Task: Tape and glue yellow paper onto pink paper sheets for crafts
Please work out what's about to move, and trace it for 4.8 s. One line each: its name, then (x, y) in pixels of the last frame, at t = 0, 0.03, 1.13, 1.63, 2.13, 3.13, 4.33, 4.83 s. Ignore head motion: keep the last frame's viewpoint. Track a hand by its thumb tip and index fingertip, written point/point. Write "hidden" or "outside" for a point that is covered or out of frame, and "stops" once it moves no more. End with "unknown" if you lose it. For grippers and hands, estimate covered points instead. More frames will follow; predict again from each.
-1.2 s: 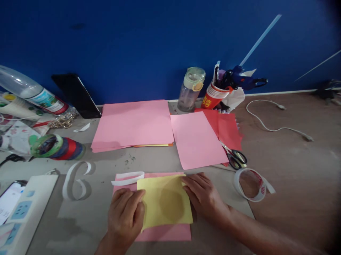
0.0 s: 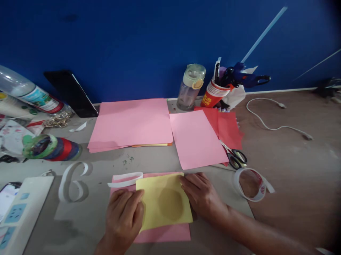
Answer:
yellow paper sheet: (164, 201) (164, 201) (160, 200) (169, 209) (177, 216) (162, 203) (161, 198) (162, 195)
pink paper sheet with taped edge: (151, 234) (151, 234) (149, 233) (145, 193) (145, 202) (152, 233) (153, 230) (154, 226)
left hand: (136, 196)/(144, 192) (136, 196)/(144, 192) (133, 196)/(142, 191) (140, 216)/(152, 215) (145, 236)/(157, 238) (135, 200)/(145, 197) (135, 199)/(143, 194) (134, 200)/(142, 194)
right hand: (185, 184)/(179, 184) (185, 184)/(179, 184) (183, 187)/(176, 180) (192, 180)/(181, 172) (190, 180)/(178, 183) (189, 178)/(177, 176) (187, 180)/(185, 184) (189, 178)/(186, 183)

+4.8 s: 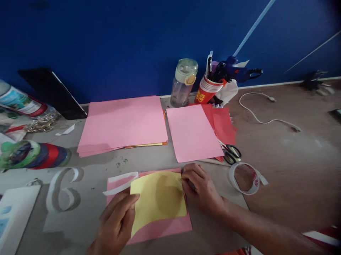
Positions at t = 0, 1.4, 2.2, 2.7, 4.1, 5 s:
yellow paper sheet: (158, 197) (161, 194) (159, 193) (159, 194) (160, 194) (145, 201)
pink paper sheet with taped edge: (151, 229) (154, 230) (153, 229) (153, 229) (149, 229) (141, 235)
left hand: (130, 205)/(138, 197) (134, 198)/(142, 191) (131, 196)/(139, 189) (130, 197)/(139, 190) (133, 195)/(142, 188) (120, 192)/(122, 178)
right hand: (186, 177)/(182, 183) (186, 171)/(184, 177) (184, 171)/(182, 173) (183, 170)/(177, 168) (177, 178)/(171, 169) (155, 189)/(143, 182)

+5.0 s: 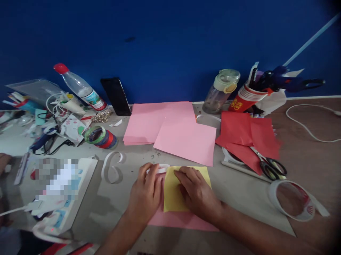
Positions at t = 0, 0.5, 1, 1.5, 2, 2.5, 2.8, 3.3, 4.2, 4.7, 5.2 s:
pink paper sheet with taped edge: (172, 218) (171, 216) (162, 212) (159, 203) (158, 202) (158, 202) (163, 213) (160, 208) (159, 209) (164, 214) (165, 214)
white tape backing strip: (161, 169) (161, 168) (157, 167) (153, 166) (147, 167) (153, 169) (158, 166) (158, 166) (155, 164) stops
left hand: (157, 176)/(160, 165) (161, 172)/(161, 170) (150, 169)/(153, 168) (146, 166)/(148, 165) (138, 168)/(139, 167) (139, 173)/(143, 161) (164, 176)/(167, 171) (156, 168)/(158, 171) (160, 169)/(161, 172) (161, 173)/(161, 175) (160, 174)/(161, 176)
right hand: (185, 183)/(174, 174) (181, 182)/(173, 170) (177, 184)/(170, 170) (177, 185)/(169, 169) (176, 185)/(170, 169) (176, 185)/(169, 170) (176, 185)/(169, 169) (176, 186)/(170, 169) stops

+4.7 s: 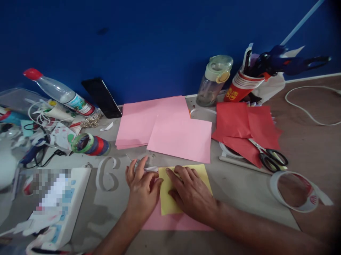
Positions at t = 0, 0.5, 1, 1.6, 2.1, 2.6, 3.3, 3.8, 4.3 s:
pink paper sheet with taped edge: (162, 220) (163, 220) (164, 220) (164, 219) (164, 215) (164, 215) (164, 215) (162, 214) (156, 208)
white tape backing strip: (149, 169) (149, 169) (150, 167) (151, 167) (143, 161) (147, 165) stops
left hand: (157, 177)/(157, 179) (156, 177)/(157, 179) (157, 175)/(159, 179) (158, 175)/(161, 177) (157, 170)/(159, 174) (157, 170)/(159, 174) (156, 167)/(156, 172) (151, 168)/(154, 168) (147, 169)/(150, 168)
right hand: (174, 188)/(167, 171) (175, 188)/(167, 171) (173, 189)/(167, 174) (173, 189)/(168, 172) (170, 194)/(167, 176) (170, 193)/(165, 175) (162, 188)/(160, 166) (161, 185)/(160, 166) (161, 185)/(159, 165)

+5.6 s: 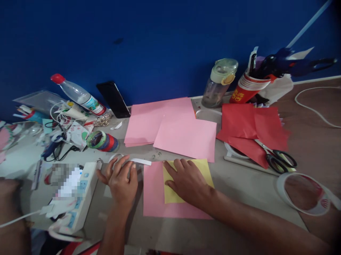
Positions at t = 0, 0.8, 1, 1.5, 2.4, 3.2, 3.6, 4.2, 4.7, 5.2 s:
yellow paper sheet: (174, 193) (174, 194) (179, 197) (182, 189) (190, 186) (191, 192) (193, 192) hidden hidden hidden
pink paper sheet with taped edge: (159, 196) (160, 197) (177, 210) (182, 211) (184, 217) (183, 215) (181, 219) (190, 175) (179, 172) (178, 170)
white tape backing strip: (141, 161) (121, 209) stops
left hand: (133, 165)/(135, 165) (146, 180)/(148, 178) (167, 190)/(173, 185) (167, 189)/(172, 185) (160, 169)/(163, 174) (159, 178)/(164, 165) (154, 172)/(158, 174) (150, 199)/(164, 198) (164, 205)/(171, 201) (165, 200)/(171, 199)
right hand: (167, 182)/(165, 162) (167, 182)/(165, 164) (169, 181)/(164, 165) (177, 171)/(169, 168) (213, 173)/(210, 158) (203, 181)/(204, 184) (206, 180)/(205, 184) (239, 187)/(226, 186) (190, 212)/(185, 212) (180, 196)/(179, 199)

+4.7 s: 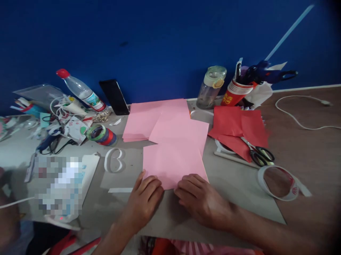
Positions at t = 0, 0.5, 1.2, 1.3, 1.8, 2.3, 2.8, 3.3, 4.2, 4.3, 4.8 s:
pink paper sheet with taped edge: (173, 164) (172, 163) (171, 164) (171, 163) (171, 163) (170, 163) (172, 164) (172, 164) (168, 163) (166, 161) (143, 207)
white tape backing strip: (121, 190) (121, 190) (121, 190) (121, 190) (121, 190) (121, 190) (121, 190) (121, 190) (127, 185) (128, 184) (131, 182)
left hand: (158, 193)/(164, 190) (159, 189)/(164, 189) (161, 215)/(168, 208) (164, 223)/(170, 213) (165, 223)/(164, 204) (163, 218)/(163, 201) (144, 204)/(153, 200) (145, 191)/(148, 188) (141, 181)/(146, 186) (137, 179)/(142, 184) (135, 167)/(131, 174)
right hand: (181, 198)/(177, 199) (173, 186)/(172, 190) (171, 186)/(170, 186) (171, 185)/(171, 187) (171, 185)/(171, 186) (171, 182)/(171, 187) (167, 193)/(166, 196) (166, 192)/(164, 196) (171, 193)/(163, 185) (175, 189)/(165, 180) (201, 175)/(188, 161)

